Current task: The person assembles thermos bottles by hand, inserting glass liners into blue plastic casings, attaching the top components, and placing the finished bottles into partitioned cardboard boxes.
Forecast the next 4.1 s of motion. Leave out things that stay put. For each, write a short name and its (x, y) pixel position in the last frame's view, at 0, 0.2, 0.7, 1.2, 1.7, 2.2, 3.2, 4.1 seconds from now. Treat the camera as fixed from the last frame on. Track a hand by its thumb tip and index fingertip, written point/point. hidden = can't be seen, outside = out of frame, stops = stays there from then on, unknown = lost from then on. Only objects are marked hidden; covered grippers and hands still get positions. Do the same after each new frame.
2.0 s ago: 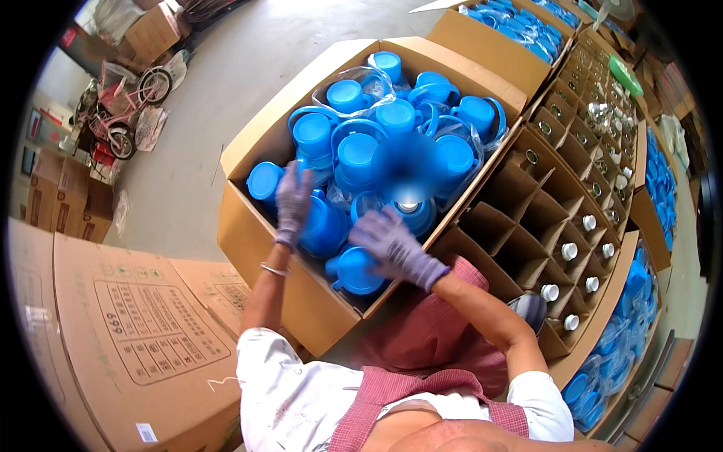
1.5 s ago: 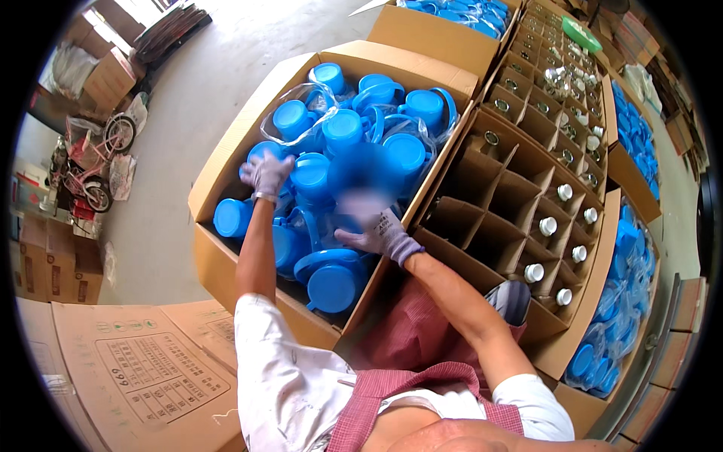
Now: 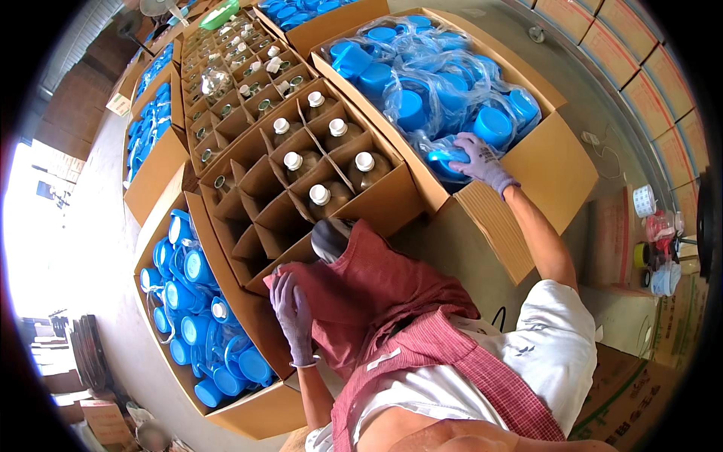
blue thermos casing body: (450, 169) (457, 166) (391, 173) (353, 286) (326, 316) (323, 321) (331, 342) (314, 316)
blue thermos cup lid: (448, 158) (457, 143) outside (279, 204) (232, 260) (187, 246) (219, 311) (219, 311)
blue thermos shoulder piece: hidden hidden (372, 35) (312, 239) (280, 273) (262, 266) (256, 292) (267, 254)
clear plastic bag: (441, 162) (448, 161) (398, 106) (339, 258) (348, 308) (364, 319) stops
left hand: (295, 289)/(292, 277) (295, 278)/(293, 265) (238, 185)/(251, 153) (343, 310)/(328, 287) (201, 269)/(213, 238) (201, 251)/(168, 253) (228, 305)/(228, 271) (225, 256)/(232, 245)
right hand: (451, 163)/(454, 144) (470, 131)/(470, 118) outside (240, 170)/(251, 179) (247, 279)/(219, 254) (208, 226)/(191, 186) (310, 261)/(298, 259) (244, 238)/(242, 211)

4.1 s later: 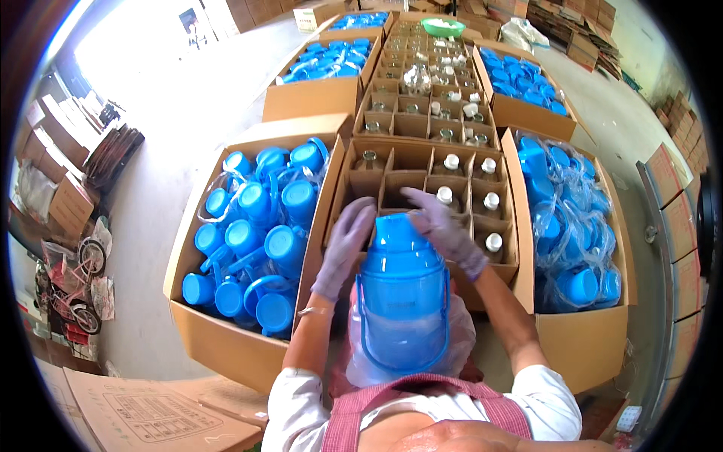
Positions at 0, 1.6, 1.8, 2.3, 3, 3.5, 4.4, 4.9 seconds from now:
blue thermos casing body: (402, 322) (397, 316) (396, 318) (398, 301) stops
blue thermos shoulder piece: (400, 246) (391, 240) (391, 241) (361, 205) (363, 151) (381, 133) (423, 158) (412, 166)
silver glass liner with white stopper: (444, 199) (444, 199) (444, 199) (442, 239) (427, 164) (425, 166) (424, 205) (421, 202)
left hand: (374, 218)/(379, 214) (367, 201)/(384, 193) (379, 217)/(376, 192) (360, 206)/(342, 204) (337, 155)/(331, 150) (351, 129)/(348, 122) (429, 170)/(396, 116) (416, 170)/(377, 115)
right hand: (404, 220)/(406, 197) (382, 231)/(403, 189) (406, 221)/(407, 211) (442, 239)/(445, 216) (407, 150)/(430, 100) (402, 150)/(432, 102) (475, 144)/(445, 137) (464, 153)/(440, 141)

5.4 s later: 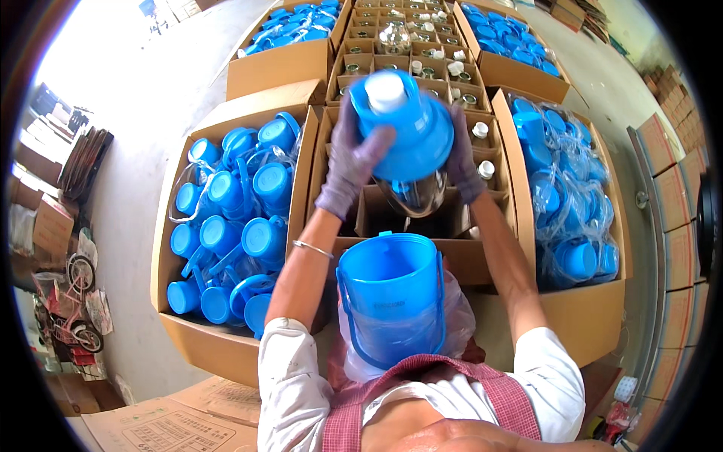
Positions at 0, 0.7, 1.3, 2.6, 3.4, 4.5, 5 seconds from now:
blue thermos casing body: (392, 299) (392, 299) (392, 318) (397, 316) (444, 325) (437, 352) (428, 350)
blue thermos shoulder piece: (401, 124) (343, 95) (386, 234) (387, 236) (488, 256) (474, 291) (450, 287)
silver glass liner with white stopper: (412, 186) (373, 202) (380, 199) (382, 203) (508, 217) hidden (467, 244)
clear plastic bag: (407, 333) (407, 333) (407, 333) (407, 333) (416, 362) (417, 375) (417, 368)
left hand: (394, 128)/(362, 81) (305, 77)/(315, 71) (355, 212)/(369, 213) (364, 220)/(372, 220) (446, 339)/(446, 342) (419, 364)/(428, 350) (423, 421)/(437, 368)
right hand: (459, 106)/(422, 95) (395, 128)/(393, 85) (409, 225)/(412, 206) (399, 217)/(379, 199) (511, 236)/(504, 190) (482, 291)/(467, 227) (438, 277)/(432, 219)

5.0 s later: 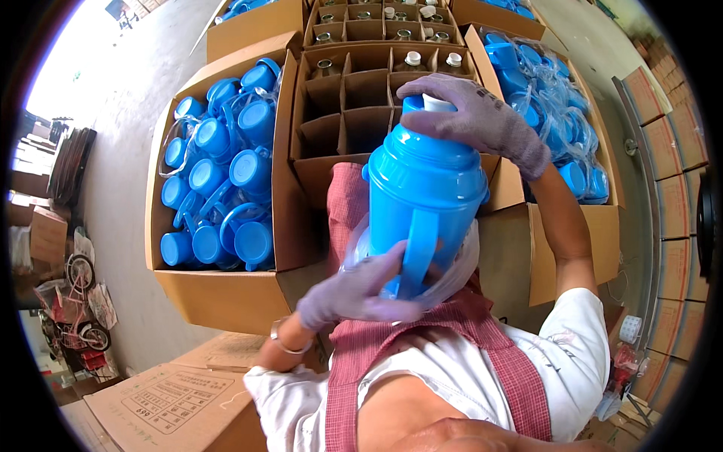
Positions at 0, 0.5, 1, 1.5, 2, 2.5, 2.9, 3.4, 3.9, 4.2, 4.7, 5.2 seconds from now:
blue thermos casing body: (418, 232) (408, 244) (407, 249) (401, 193) (384, 200) (371, 230) (438, 189) (513, 138) (567, 154) (532, 180) (530, 186) (530, 186)
blue thermos shoulder piece: (429, 153) (420, 158) (388, 158) hidden hidden hidden (331, 184) (442, 199) (578, 109) (542, 164) (530, 179) (530, 179)
silver glass liner with white stopper: (437, 105) (430, 102) (388, 117) hidden hidden hidden hidden (422, 227) (590, 89) (549, 161) (535, 179) (535, 179)
clear plastic bag: (412, 277) (398, 250) (414, 268) (401, 188) (393, 203) (385, 237) (463, 191) (531, 116) (566, 172) (527, 188) stops
left hand: (423, 315)/(429, 249) (331, 194)/(345, 161) (431, 237)/(452, 228) (302, 182)/(311, 178) (303, 191)/(314, 188) (315, 194)/(324, 192) (336, 186)/(326, 165) (448, 112)/(443, 123) (564, 89)/(560, 86) (536, 148)/(530, 145) (468, 185)/(479, 175) (458, 185)/(466, 175)
right hand: (413, 133)/(403, 95) (439, 140)/(395, 96) (383, 139)/(367, 97) (491, 194)/(486, 184) (477, 199)/(460, 181) (453, 213)/(443, 198) (495, 183)/(486, 155) (513, 203)/(543, 161) (617, 116)/(604, 112) (578, 164)/(581, 158) (581, 163)/(591, 158) (573, 186)/(577, 177)

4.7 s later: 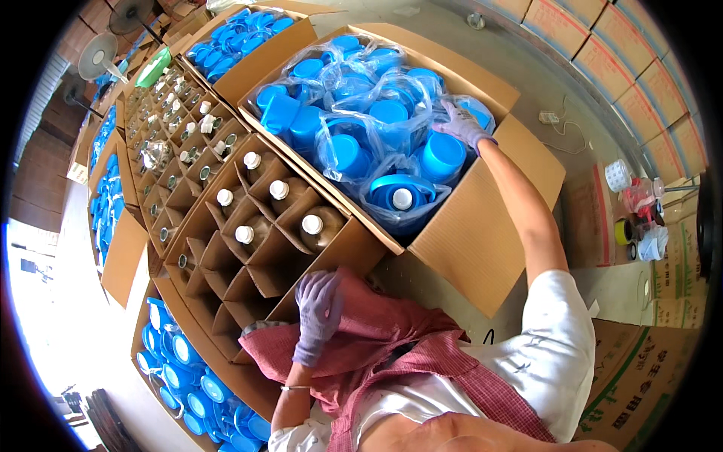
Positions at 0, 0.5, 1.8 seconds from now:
bagged blue thermos casing with lid: (442, 157) (432, 159) (300, 354)
left hand: (341, 292)/(340, 277) (338, 292)/(335, 280) (270, 387)/(270, 374)
right hand: (432, 128)/(438, 105) (445, 152)/(441, 140) (258, 316)/(225, 275)

